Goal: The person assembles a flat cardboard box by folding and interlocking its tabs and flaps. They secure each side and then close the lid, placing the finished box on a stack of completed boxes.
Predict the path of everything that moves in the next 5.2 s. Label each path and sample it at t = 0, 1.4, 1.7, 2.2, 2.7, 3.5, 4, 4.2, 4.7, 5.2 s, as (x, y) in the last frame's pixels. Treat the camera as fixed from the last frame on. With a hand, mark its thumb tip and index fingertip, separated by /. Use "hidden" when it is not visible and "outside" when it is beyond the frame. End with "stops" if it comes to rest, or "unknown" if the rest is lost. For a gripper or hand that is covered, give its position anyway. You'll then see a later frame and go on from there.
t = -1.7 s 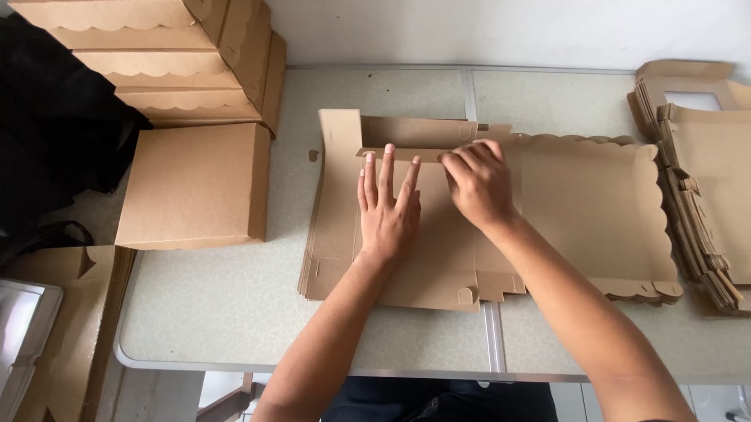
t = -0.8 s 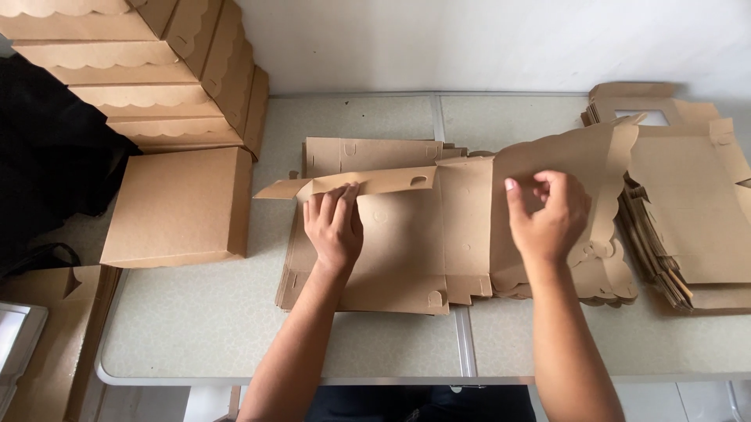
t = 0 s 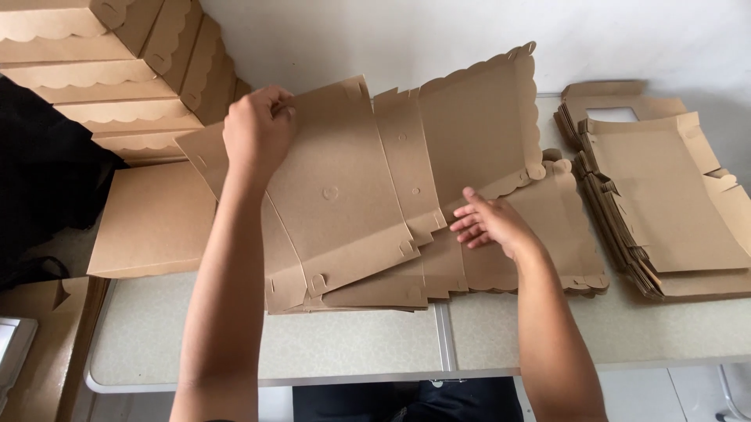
brown cardboard box with scalloped lid: (397, 164) (385, 138) (385, 137) (384, 140) (390, 139) (393, 141) (390, 144) (389, 142) (386, 132) (383, 128)
left hand: (288, 113)/(293, 107) (307, 186)/(303, 181) (323, 199)/(321, 185) (332, 214)/(323, 175) (323, 207)/(314, 186) (352, 258)/(330, 232) (336, 279)/(331, 234) (341, 249)/(328, 233) (333, 209)/(327, 209) (428, 237)/(419, 223)
right hand: (466, 185)/(458, 216) (463, 195)/(471, 161) (489, 195)/(477, 169) (495, 195)/(479, 168) (483, 196)/(477, 174) (454, 215)/(469, 229) (452, 281)/(453, 226) (441, 270)/(449, 218) (441, 198)/(448, 193) (421, 198)/(429, 191)

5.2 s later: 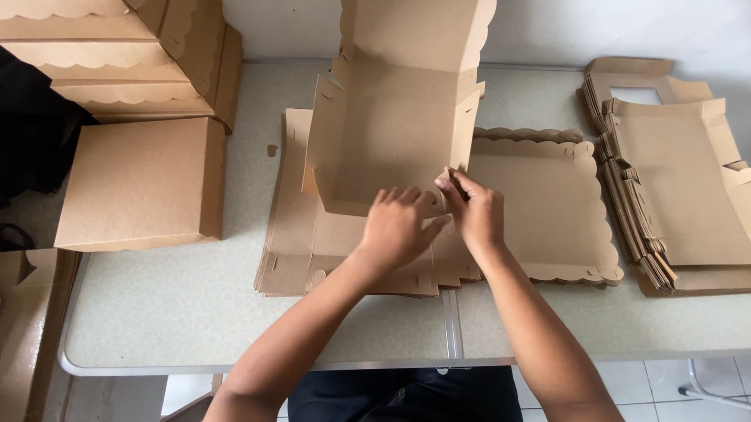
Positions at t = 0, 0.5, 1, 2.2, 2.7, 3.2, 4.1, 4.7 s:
brown cardboard box with scalloped lid: (400, 96) (395, 99) (391, 102) stops
left hand: (443, 221)/(433, 205) (437, 205)/(426, 208) (420, 202)/(418, 213) (418, 196)/(415, 208) (419, 198)/(415, 209) (421, 205)/(422, 204) (429, 212)/(429, 209) (429, 221)/(434, 213)
right hand: (438, 178)/(446, 170) (455, 189)/(457, 159) (439, 196)/(446, 177) (431, 199)/(441, 193) (430, 199)/(436, 198) (436, 199)/(435, 210) (438, 199)/(440, 220) (440, 196)/(449, 218)

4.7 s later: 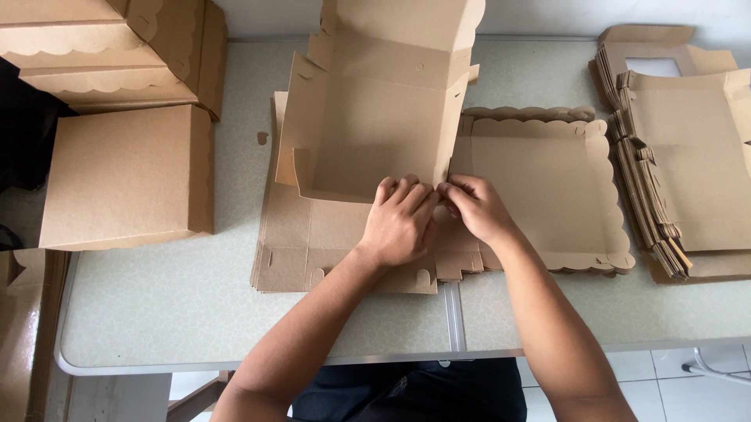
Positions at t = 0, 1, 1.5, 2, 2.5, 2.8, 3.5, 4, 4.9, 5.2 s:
brown cardboard box with scalloped lid: (385, 89) (423, 69) (433, 67) (437, 66) (434, 68) (434, 68) (435, 70) (437, 70) (426, 97) (417, 108)
left hand: (429, 212)/(434, 203) (361, 170)/(333, 149) (400, 181)/(381, 155) (411, 187)/(384, 157) (409, 184)/(384, 158) (408, 184)/(382, 158) (403, 182)/(386, 158) (409, 184)/(380, 152) (377, 156)/(350, 136) (367, 172)/(354, 126)
right hand: (441, 184)/(450, 207) (506, 157)/(513, 148) (425, 196)/(426, 196) (425, 190)/(427, 191) (414, 193)/(424, 196) (412, 193)/(421, 190) (420, 193)/(415, 177) (416, 194)/(414, 179) (406, 229)/(414, 243) (392, 246)/(402, 258)

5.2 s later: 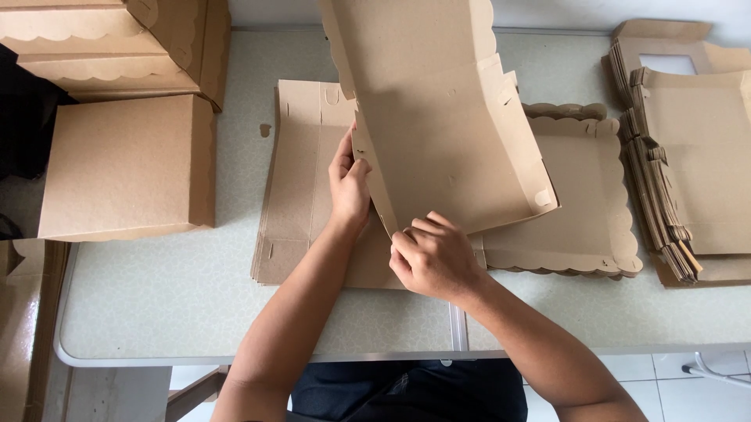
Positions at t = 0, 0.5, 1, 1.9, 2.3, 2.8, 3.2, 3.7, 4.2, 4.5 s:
brown cardboard box with scalloped lid: (425, 101) (434, 105) (435, 115) (414, 118) (408, 123) (411, 126) (411, 130) (422, 134) (417, 139) (413, 140)
left hand: (371, 166)/(359, 118) (361, 154)/(360, 134) (357, 137)/(357, 127) (333, 137)/(339, 134) (326, 151)/(328, 138) (347, 147)/(344, 137) (351, 154)/(339, 134) (340, 148)/(343, 109) (341, 148)/(344, 116) (338, 130)/(345, 114)
right hand: (396, 242)/(406, 255) (396, 232)/(411, 237) (518, 109)/(522, 132) (496, 127)/(488, 133) (487, 132)/(477, 129) (484, 136)/(475, 124) (497, 137)/(484, 99) (502, 129)/(501, 100) (506, 125)/(493, 97) (477, 125)/(473, 127)

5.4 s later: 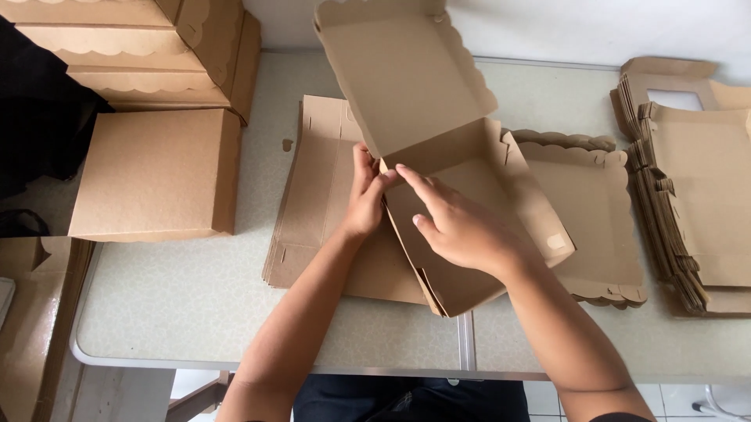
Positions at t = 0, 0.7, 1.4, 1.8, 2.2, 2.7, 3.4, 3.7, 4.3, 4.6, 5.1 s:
brown cardboard box with scalloped lid: (441, 155) (455, 164) (452, 166) stops
left hand: (396, 173)/(386, 148) (409, 183)/(407, 143) (386, 206)/(366, 204) (366, 222)/(367, 229) (381, 209)/(383, 216) (385, 209)/(383, 215) (392, 207)/(386, 217) (397, 206)/(381, 217) (393, 207)/(381, 217) (394, 207)/(378, 218) (394, 214)/(377, 223)
right hand: (424, 220)/(401, 167) (411, 198)/(413, 200) (409, 206)/(407, 212) (409, 209)/(408, 217) (404, 211)/(406, 219) (397, 213)/(401, 216) (397, 214)/(408, 219) (400, 212)/(409, 220) (398, 207)/(403, 216) (403, 209)/(408, 218) (401, 216)/(408, 226)

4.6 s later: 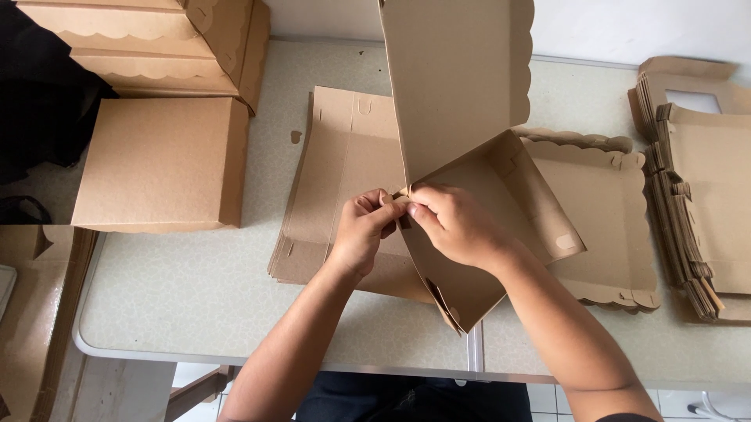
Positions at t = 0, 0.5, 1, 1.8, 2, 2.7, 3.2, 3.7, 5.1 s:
left hand: (407, 206)/(391, 217) (408, 213)/(390, 222) (410, 207)/(397, 221) (394, 200)/(393, 224) (397, 200)/(398, 222) (394, 200)/(404, 197) (398, 200)/(407, 192) (406, 207)/(413, 201) (417, 217)/(408, 200)
right hand: (418, 209)/(422, 217) (416, 216)/(422, 226) (413, 211)/(424, 225) (422, 206)/(435, 222) (425, 203)/(433, 219) (423, 206)/(439, 221) (426, 205)/(442, 220) (425, 211)/(434, 221) (429, 215)/(429, 220)

